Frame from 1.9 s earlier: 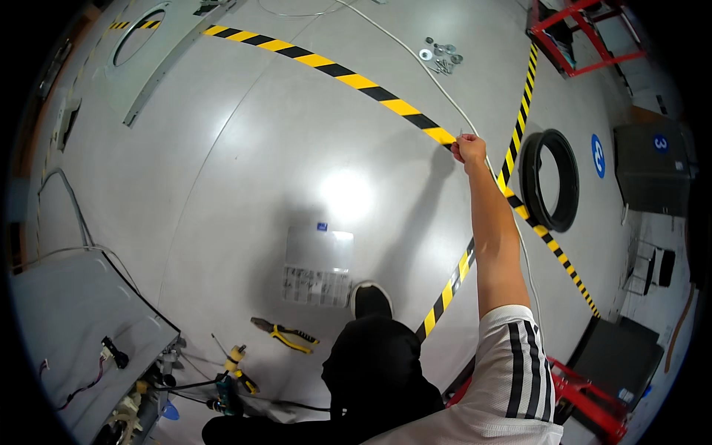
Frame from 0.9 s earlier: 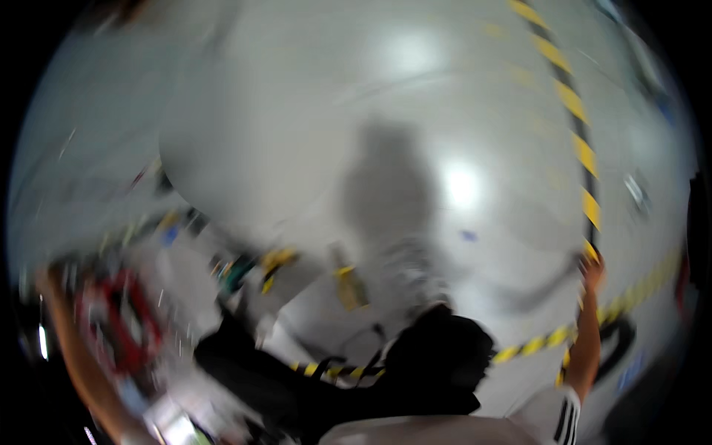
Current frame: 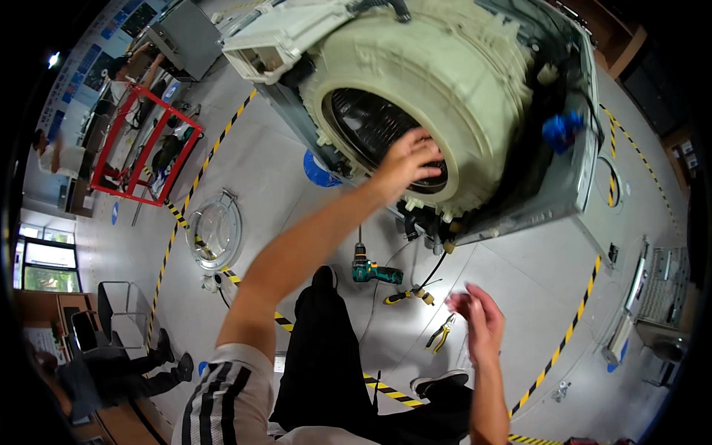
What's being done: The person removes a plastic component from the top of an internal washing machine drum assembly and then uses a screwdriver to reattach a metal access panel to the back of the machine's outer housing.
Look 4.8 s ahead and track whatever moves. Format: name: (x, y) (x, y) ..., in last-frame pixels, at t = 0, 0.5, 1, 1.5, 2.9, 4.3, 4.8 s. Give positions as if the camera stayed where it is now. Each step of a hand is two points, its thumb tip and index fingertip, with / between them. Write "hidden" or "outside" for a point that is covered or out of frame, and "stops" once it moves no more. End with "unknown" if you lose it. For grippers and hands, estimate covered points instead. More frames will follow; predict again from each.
cream plastic tub front cover: (406, 117) (411, 98) (413, 100) (409, 120) (391, 146) (340, 208) (325, 237)
white plastic detergent dispenser housing: (284, 33) (284, 33) (284, 33) (284, 33) (284, 33) (291, 40) (307, 60)
left hand: (433, 147)/(434, 135) (430, 141)/(445, 150) (331, 84)/(353, 97) (332, 102)/(351, 111) (313, 126)/(336, 134) (244, 63)/(256, 69) (269, 88)/(285, 93)
right hand: (478, 300)/(468, 283) (476, 157)/(443, 158) (475, 170)/(431, 154) (468, 180)/(440, 163) (443, 208)/(425, 191) (412, 241)/(403, 221) (357, 283)/(351, 255)

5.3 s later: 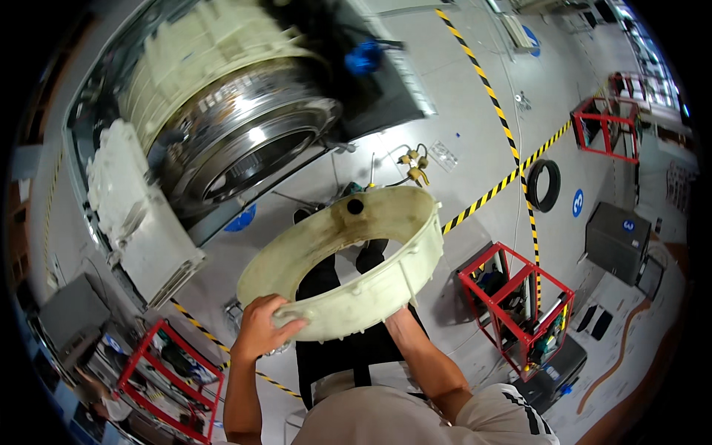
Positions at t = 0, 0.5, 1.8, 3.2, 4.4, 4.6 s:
cream plastic tub front cover: (343, 265) (409, 284) (546, 317) (650, 256) (614, 225) (609, 221)
left hand: (304, 324)/(289, 307) (360, 357)/(338, 345) (557, 348)/(552, 327) (654, 257)/(656, 236) (633, 232)/(633, 207) (636, 230)/(633, 202)
right hand: (399, 268)/(381, 260) (441, 282)/(416, 267) (455, 353)/(447, 349) (646, 269)/(641, 262) (631, 250)/(629, 237) (636, 231)/(636, 221)

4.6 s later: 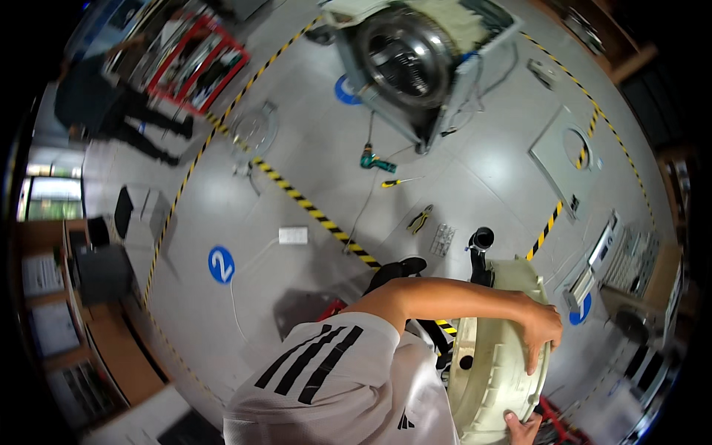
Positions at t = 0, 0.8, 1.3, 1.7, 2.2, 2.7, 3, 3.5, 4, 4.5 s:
cream plastic tub front cover: (498, 354) (396, 354) (214, 219) (142, 182) (132, 208) (151, 233) (162, 253) (186, 279) (196, 265) (194, 266)
left hand: (524, 373)/(545, 351) (428, 331)/(415, 281) (191, 301)/(189, 299) (209, 282)/(210, 281) (220, 311)/(224, 312) (217, 345)/(222, 346) (232, 351)/(238, 351) (240, 350)/(247, 348) (261, 355)/(267, 354) (240, 352)/(246, 349)
right hand: (505, 421)/(514, 414) (512, 349)/(522, 326) (206, 204)/(225, 171) (106, 179)/(120, 168) (99, 220)/(107, 214) (129, 244)/(134, 235) (152, 267)/(157, 257) (191, 306)/(193, 302) (202, 297)/(202, 294) (201, 266)/(202, 264)

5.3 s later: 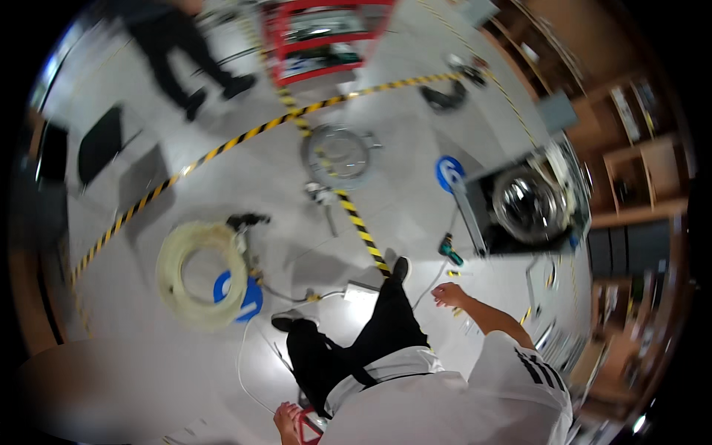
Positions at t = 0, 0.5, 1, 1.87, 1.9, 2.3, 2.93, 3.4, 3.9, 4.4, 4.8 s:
left hand: (282, 404)/(288, 403) (357, 290)/(352, 295) (532, 217)/(534, 203) (549, 159)/(545, 178) (549, 165)/(542, 181) (535, 215)/(525, 215) (526, 215)/(520, 210) (536, 196)/(529, 196) (465, 188)/(458, 188) (502, 199)/(493, 200) (483, 191)/(474, 189)
right hand: (433, 292)/(433, 296) (469, 326)/(466, 336) (523, 238)/(510, 235) (457, 322)/(453, 328) (452, 334)/(448, 340) (469, 316)/(460, 317) (479, 329)/(470, 331) (495, 313)/(485, 316) (480, 312)/(470, 314) (481, 312)/(470, 313) (461, 318)/(451, 317)

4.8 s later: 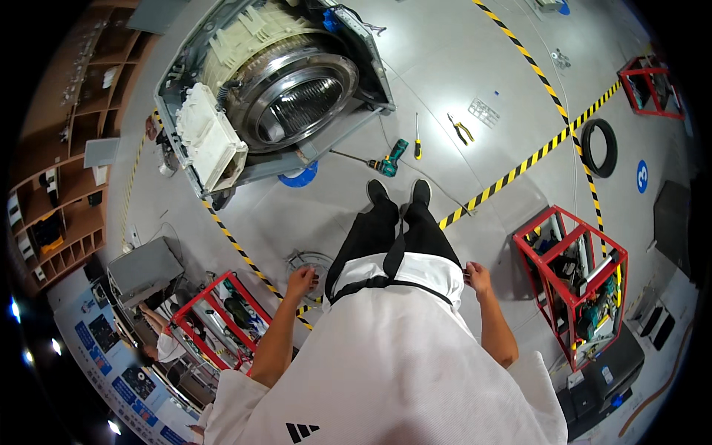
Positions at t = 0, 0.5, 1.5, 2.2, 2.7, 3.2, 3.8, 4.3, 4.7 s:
left hand: (313, 267)/(316, 272) (327, 266)/(329, 267) (334, 286)/(337, 286) (345, 269)/(352, 270) (374, 282)/(382, 282) (348, 275)/(357, 274) (356, 276)/(365, 276) stops
right hand: (468, 262)/(465, 263) (486, 240)/(482, 242) (482, 227)/(479, 228) (468, 183)/(469, 188) (433, 146)/(438, 153) (471, 171)/(474, 175) (461, 168)/(463, 171) (455, 172)/(459, 174) (455, 177)/(460, 180)

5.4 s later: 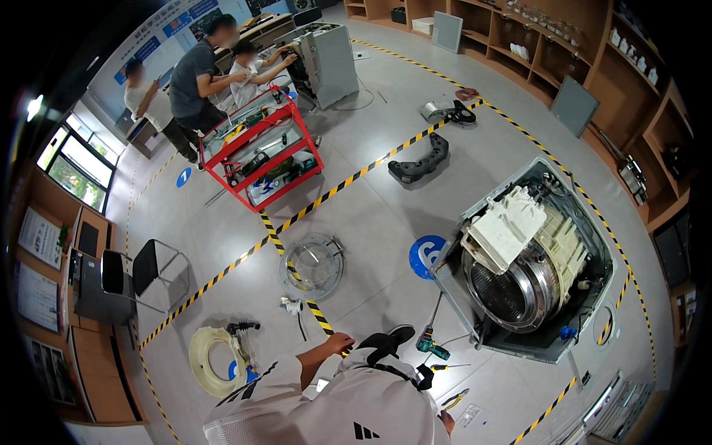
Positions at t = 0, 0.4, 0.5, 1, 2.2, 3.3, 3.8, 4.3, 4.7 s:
left hand: (355, 339)/(353, 345) (356, 340)/(354, 346) (357, 340)/(355, 346) (355, 344)/(354, 352) (356, 327)/(355, 325) (358, 325)/(355, 325) (358, 328)/(356, 330) (373, 319)/(369, 321) (383, 307)/(379, 309)
right hand: (444, 410)/(440, 412) (445, 409)/(439, 412) (445, 408)/(441, 412) (444, 374)/(442, 377) (418, 421)/(413, 420) (426, 417)/(421, 416) (421, 421)/(416, 421) (405, 428)/(400, 427) (389, 430)/(384, 429)

